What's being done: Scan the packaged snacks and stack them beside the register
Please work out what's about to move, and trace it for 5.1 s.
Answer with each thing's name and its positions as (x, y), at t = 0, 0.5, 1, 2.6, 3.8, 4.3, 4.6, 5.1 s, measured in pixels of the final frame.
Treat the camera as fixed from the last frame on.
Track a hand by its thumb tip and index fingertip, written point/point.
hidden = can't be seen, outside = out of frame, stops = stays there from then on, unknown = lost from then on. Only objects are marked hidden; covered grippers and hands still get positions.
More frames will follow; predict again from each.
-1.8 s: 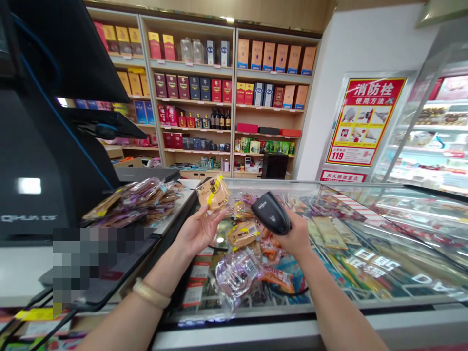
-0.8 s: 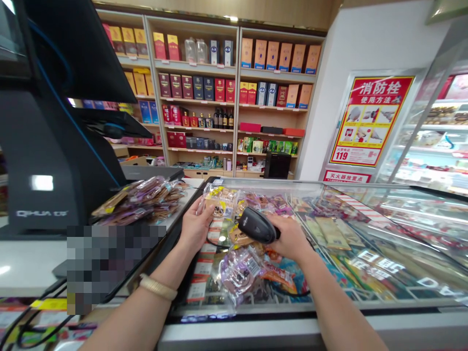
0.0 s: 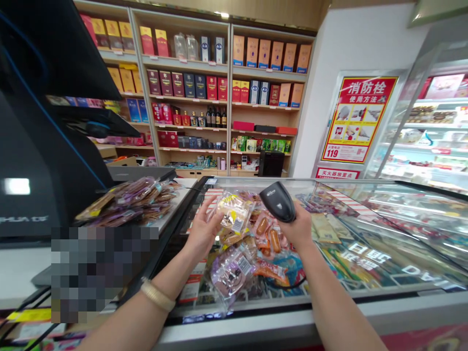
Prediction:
black handheld barcode scanner: (278, 203) (275, 204) (271, 207) (264, 210) (251, 222) (281, 198) (276, 200) (273, 203)
yellow-trimmed snack packet: (234, 214) (248, 225) (259, 234) (269, 244) stops
yellow-trimmed snack packet: (97, 207) (97, 207) (97, 207) hidden (223, 199) (262, 227) (268, 236) (255, 224)
left hand: (225, 213)/(217, 196) (246, 237)/(245, 215) (252, 243)/(256, 218) unknown
right hand: (279, 213)/(280, 211) (275, 216)/(277, 210) (273, 218)/(273, 213) (266, 220)/(266, 212) (256, 233)/(254, 225) (275, 209)/(280, 208) (273, 210)/(278, 208) (273, 214)/(275, 209)

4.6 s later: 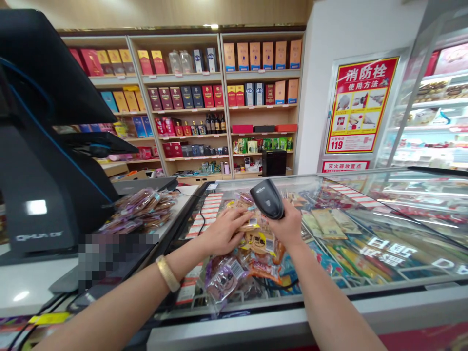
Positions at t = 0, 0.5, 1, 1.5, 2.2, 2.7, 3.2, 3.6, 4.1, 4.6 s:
black handheld barcode scanner: (268, 200) (265, 203) (264, 205) (262, 205) (246, 219) (274, 199) (270, 202) (266, 205) (266, 206) (261, 207)
yellow-trimmed snack packet: (257, 237) (245, 226) stops
purple-trimmed snack packet: hidden (136, 203) (144, 201) (135, 193) (204, 198) (228, 202) (239, 213) stops
left hand: (242, 233)/(255, 214) (165, 207)/(169, 195) (140, 201)/(133, 200) (139, 202)/(124, 184) (201, 210)/(208, 182) (226, 213)/(224, 190) (199, 199)/(200, 191) (124, 200)/(128, 197) (121, 212)/(131, 208) unknown
right hand: (265, 210)/(270, 208) (265, 214)/(268, 209) (265, 217)/(266, 208) (263, 217)/(264, 210) (256, 228)/(250, 220) (270, 210)/(275, 205) (267, 212)/(271, 210) (266, 215)/(269, 211) (264, 216)/(269, 214) (261, 218)/(264, 213)

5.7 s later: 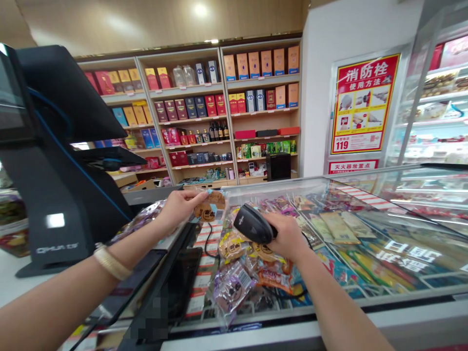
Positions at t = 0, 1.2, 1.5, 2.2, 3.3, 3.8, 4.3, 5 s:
black handheld barcode scanner: (254, 224) (275, 207) (274, 209) (271, 211) (262, 218) (250, 232) (268, 213) (279, 206)
blue-trimmed snack packet: (207, 203) (248, 212) (245, 217) (245, 217) hidden hidden hidden hidden
purple-trimmed snack packet: (148, 212) (148, 212) (149, 213) (151, 215) (199, 229) (193, 230) (206, 214) (248, 211)
left hand: (211, 194)/(207, 202) (232, 217)/(243, 205) (185, 211)/(186, 192) (155, 225)/(153, 214) (186, 224)/(196, 222) (187, 229)/(197, 219) (197, 218)/(203, 209) (224, 219)/(242, 202)
right hand: (262, 235)/(256, 224) (274, 219)/(277, 214) (273, 219)/(276, 215) (272, 223)/(273, 218) (267, 228)/(264, 221) (256, 239)/(253, 229) (268, 224)/(270, 218) (277, 217)/(280, 213)

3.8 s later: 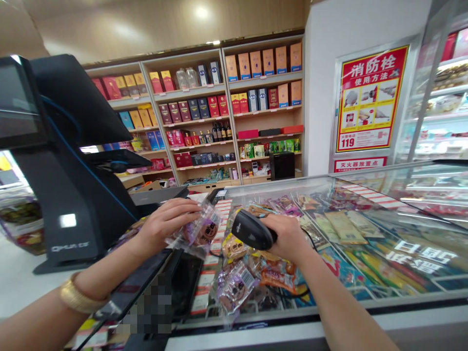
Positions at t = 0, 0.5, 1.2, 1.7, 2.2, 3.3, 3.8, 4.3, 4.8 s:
black handheld barcode scanner: (253, 231) (271, 212) (281, 205) (280, 208) (275, 210) (260, 222) (252, 235) (248, 242) (293, 205)
purple-trimmed snack packet: (196, 229) (208, 213) (251, 211) stops
blue-trimmed snack packet: hidden hidden (162, 214) (168, 212) (153, 199) (187, 225) (188, 229) (195, 226) (230, 201)
left hand: (190, 228)/(201, 218) (200, 217)/(206, 209) (227, 218)/(245, 201) (171, 222)/(161, 209) (155, 204)/(157, 207) (208, 225)/(202, 217) (209, 220)/(210, 210) (208, 215)/(211, 209) (226, 196)/(226, 196)
right hand: (259, 238)/(255, 229) (271, 223)/(273, 217) (280, 216)/(283, 212) (279, 218)/(282, 217) (274, 221)/(279, 220) (263, 232)/(262, 226) (258, 247)/(253, 236) (260, 251)/(252, 245) (280, 217)/(288, 216)

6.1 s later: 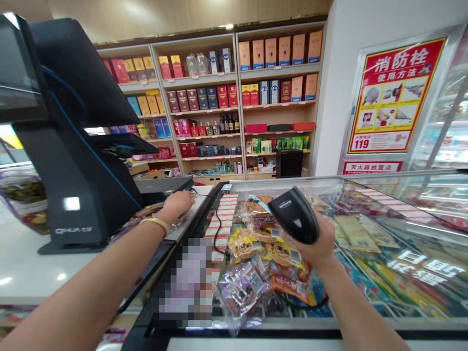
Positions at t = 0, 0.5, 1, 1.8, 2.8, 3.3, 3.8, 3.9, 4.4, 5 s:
black handheld barcode scanner: (295, 216) (291, 218) (279, 224) (273, 230) (306, 208) (300, 214) (297, 215) (297, 216) (276, 226) (263, 232)
blue-trimmed snack packet: (179, 210) (174, 181) (188, 192) (224, 218) (259, 202) stops
blue-trimmed snack packet: hidden hidden hidden hidden (176, 208) (176, 208) (178, 205) (178, 205) (193, 196) (219, 205)
left hand: (192, 201)/(189, 201) (167, 182)/(174, 187) unknown
right hand: (287, 225)/(295, 224) (284, 227)/(293, 226) (278, 233)/(283, 231) (272, 243)/(277, 235) (296, 219)/(302, 217) (291, 224)/(300, 225) (288, 227)/(297, 225) (287, 227)/(297, 224) (277, 236)/(278, 230) (269, 244)/(268, 235)

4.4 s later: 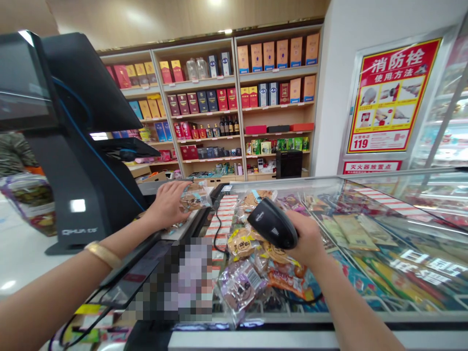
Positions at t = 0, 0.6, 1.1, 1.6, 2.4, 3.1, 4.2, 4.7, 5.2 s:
black handheld barcode scanner: (273, 224) (261, 231) (298, 211) (301, 196) (296, 201) (286, 209) (261, 236) (258, 236) (297, 199)
blue-trimmed snack packet: (194, 197) (217, 204) (236, 207) (269, 206) hidden hidden hidden hidden hidden
purple-trimmed snack packet: hidden hidden (174, 213) (174, 213) (174, 213) (170, 216) (185, 219) (219, 210) (242, 216)
left hand: (190, 211)/(192, 185) (210, 218)/(216, 187) (237, 220)/(236, 193) (267, 217)/(268, 193) (241, 228)/(239, 210) (150, 234)/(150, 221) (159, 227)/(183, 212) (195, 215)/(215, 204) (227, 225)/(237, 209)
right hand: (274, 233)/(275, 228) (267, 241)/(265, 233) (286, 222)/(293, 217) (298, 207)/(304, 207) (295, 211)/(300, 211) (286, 221)/(290, 218) (267, 248)/(261, 240) (265, 248)/(259, 239) (295, 211)/(299, 210)

